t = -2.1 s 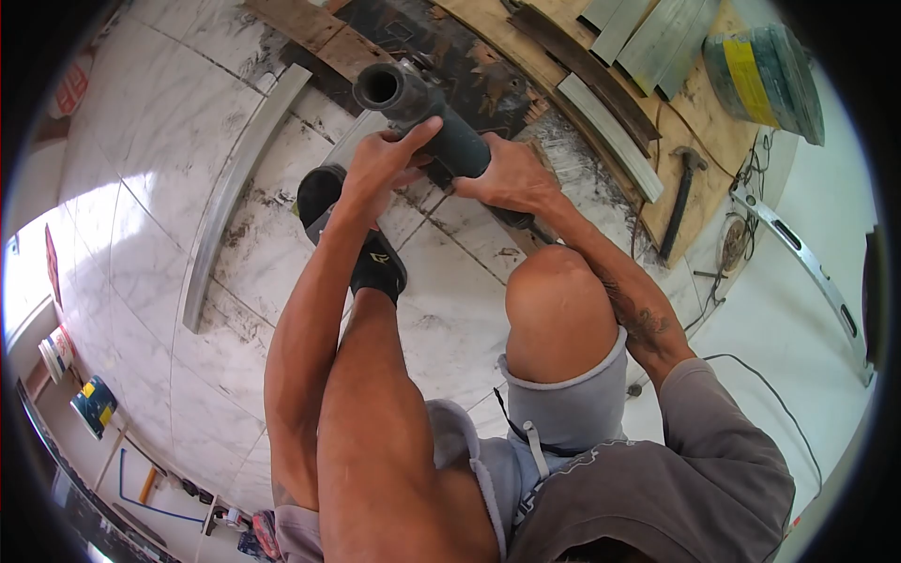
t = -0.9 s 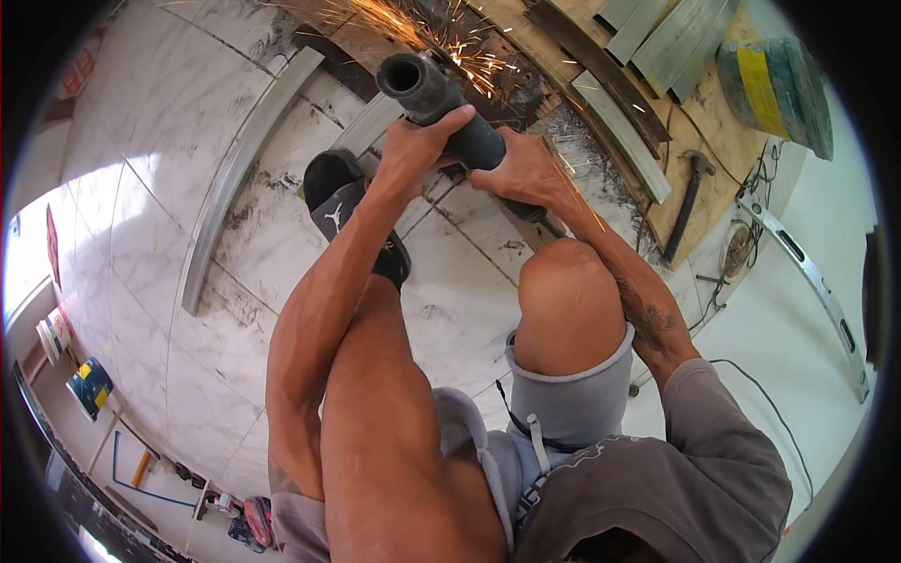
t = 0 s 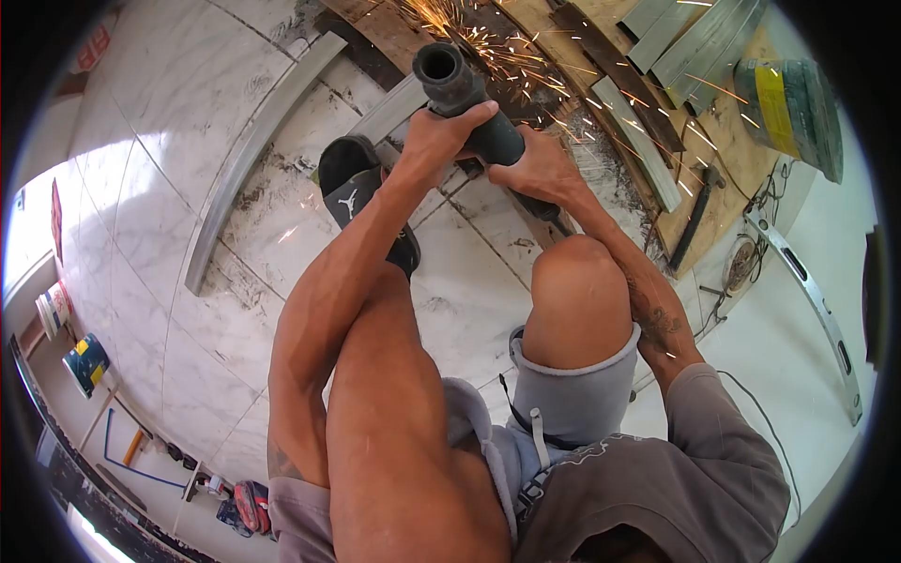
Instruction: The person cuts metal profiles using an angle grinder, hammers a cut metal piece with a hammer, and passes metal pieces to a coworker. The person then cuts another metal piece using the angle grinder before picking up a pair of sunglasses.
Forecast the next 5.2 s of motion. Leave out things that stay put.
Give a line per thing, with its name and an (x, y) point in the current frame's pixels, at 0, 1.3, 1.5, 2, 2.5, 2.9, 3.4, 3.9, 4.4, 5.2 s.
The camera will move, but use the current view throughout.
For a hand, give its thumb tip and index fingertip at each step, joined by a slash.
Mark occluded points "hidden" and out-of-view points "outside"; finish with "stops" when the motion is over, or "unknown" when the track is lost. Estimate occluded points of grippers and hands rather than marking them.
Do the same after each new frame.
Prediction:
dark teal angle grinder: (481, 120) (457, 108) (451, 102) (449, 99) (451, 98) (455, 98) stops
short silver metal profile: (403, 101) (398, 111) (398, 107) (393, 104) (373, 116) stops
left hand: (495, 106)/(484, 107) (389, 135)/(381, 114) (387, 133)/(380, 116) (388, 128)/(379, 115) (427, 111)/(407, 116) (471, 80)/(455, 90) (471, 81)/(457, 88) stops
right hand: (496, 175)/(510, 147) (473, 166)/(501, 134) (469, 160)/(497, 128) (466, 156)/(493, 126) (468, 153)/(493, 123) (470, 157)/(491, 132) stops

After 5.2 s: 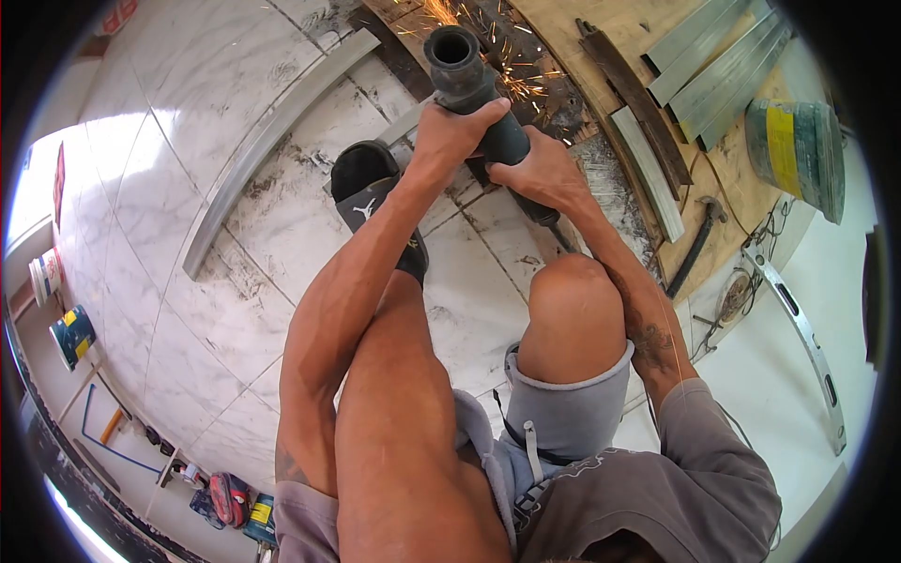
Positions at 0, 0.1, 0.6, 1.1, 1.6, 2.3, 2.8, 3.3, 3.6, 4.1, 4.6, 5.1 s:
dark teal angle grinder: (490, 117) (489, 117) (491, 119) (492, 121) (494, 122) (497, 125) (497, 127) (499, 128) (494, 122) (490, 114) (474, 104) (479, 107)
short silver metal profile: (407, 121) (407, 121) (407, 121) (407, 121) (407, 121) (407, 121) (407, 121) (407, 121) (407, 121) (433, 121) (427, 118) (428, 116)
left hand: (506, 104)/(492, 105) (507, 105)/(491, 105) (507, 106)/(493, 104) (510, 107)/(495, 106) (511, 109)/(494, 107) (513, 112)/(496, 108) (513, 113)/(495, 106) (513, 115)/(496, 109) (474, 151)/(448, 123) (416, 137)/(412, 113) (418, 133)/(411, 110) (414, 135)/(411, 104)

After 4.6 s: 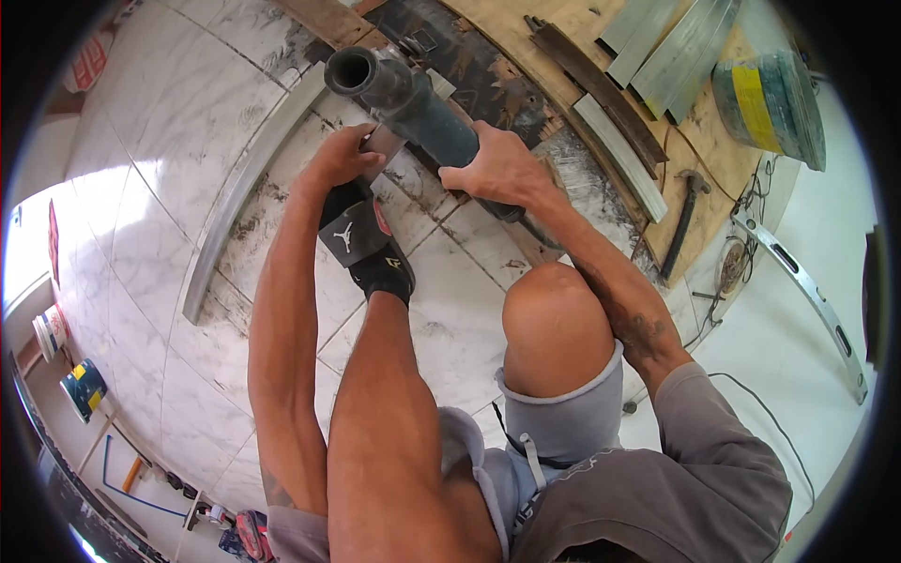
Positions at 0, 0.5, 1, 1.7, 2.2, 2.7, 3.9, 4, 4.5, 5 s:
dark teal angle grinder: (428, 120) (434, 122) (440, 123) (443, 125) (442, 125) (443, 126) (440, 124) (434, 121) (419, 106) (423, 100)
short silver metal profile: (386, 141) (386, 139) (385, 138) (384, 136) (383, 135) (383, 134) (379, 133) (377, 133) (351, 132) (351, 132)
right hand: (448, 175)/(473, 146) (451, 180)/(478, 147) (455, 180)/(478, 150) (459, 179)/(481, 151) (458, 180)/(479, 150) (458, 181)/(480, 152) (454, 177)/(476, 145) (450, 175)/(474, 144) (441, 160)/(464, 134) (438, 155)/(459, 132)

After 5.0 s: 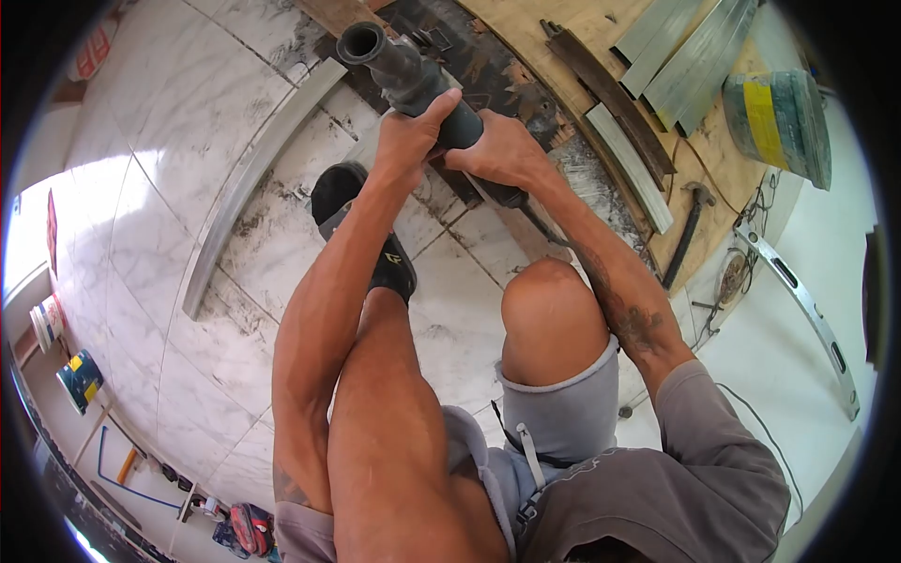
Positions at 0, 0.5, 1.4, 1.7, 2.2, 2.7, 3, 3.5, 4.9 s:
dark teal angle grinder: (439, 104) (439, 106) (441, 109) (442, 112) (446, 114) (448, 116) (450, 116) (452, 120) (459, 125)
left hand: (457, 92)/(448, 101) (456, 96)/(448, 104) (457, 97)/(448, 104) (457, 98)/(450, 107) (459, 100)/(450, 106) (462, 103)/(453, 108) (464, 103)/(454, 108) (466, 106)/(456, 111) (468, 111)/(462, 118)
right hand: (453, 162)/(473, 138) (450, 164)/(470, 142) (450, 164)/(469, 142) (454, 165)/(474, 146) (456, 166)/(475, 148) (458, 169)/(475, 150) (460, 168)/(477, 150) (464, 169)/(478, 150) (467, 176)/(484, 156)

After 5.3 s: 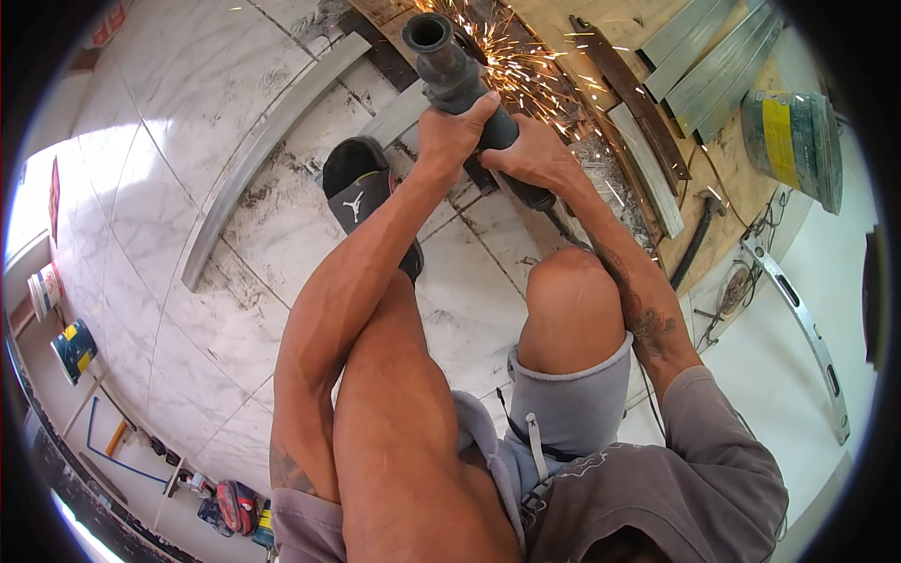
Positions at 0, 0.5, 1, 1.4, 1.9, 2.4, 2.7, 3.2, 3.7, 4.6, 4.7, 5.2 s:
short silver metal profile: (404, 110) (404, 110) (404, 110) (404, 110) (404, 110) (404, 110) (404, 110) (404, 110) (430, 102) (416, 114) (418, 115) (401, 129)
left hand: (497, 97)/(484, 103) (499, 99)/(486, 104) (499, 99)/(487, 105) (498, 103)/(487, 105) (502, 105)/(492, 109) (504, 107)/(494, 111) (505, 109)/(493, 112) (502, 109)/(493, 110) (408, 139)/(392, 99) (398, 138)/(393, 108) (401, 139)/(381, 99) (492, 95)/(476, 98)

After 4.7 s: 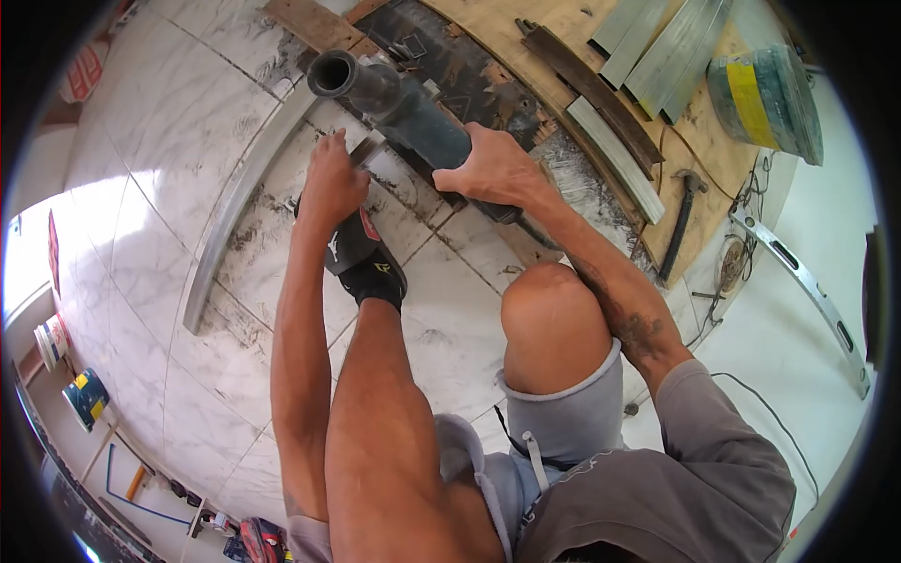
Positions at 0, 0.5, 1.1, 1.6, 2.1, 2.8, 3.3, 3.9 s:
dark teal angle grinder: (420, 124) (424, 124) (427, 126) (431, 126) (431, 126) (434, 130) stops
short silver metal profile: (369, 145) (344, 162) stops
left hand: (365, 169)/(342, 133) (436, 113)/(427, 118) (438, 116)/(428, 119) (441, 112)/(431, 124) (440, 114)/(430, 123) (443, 116)/(432, 121) stops

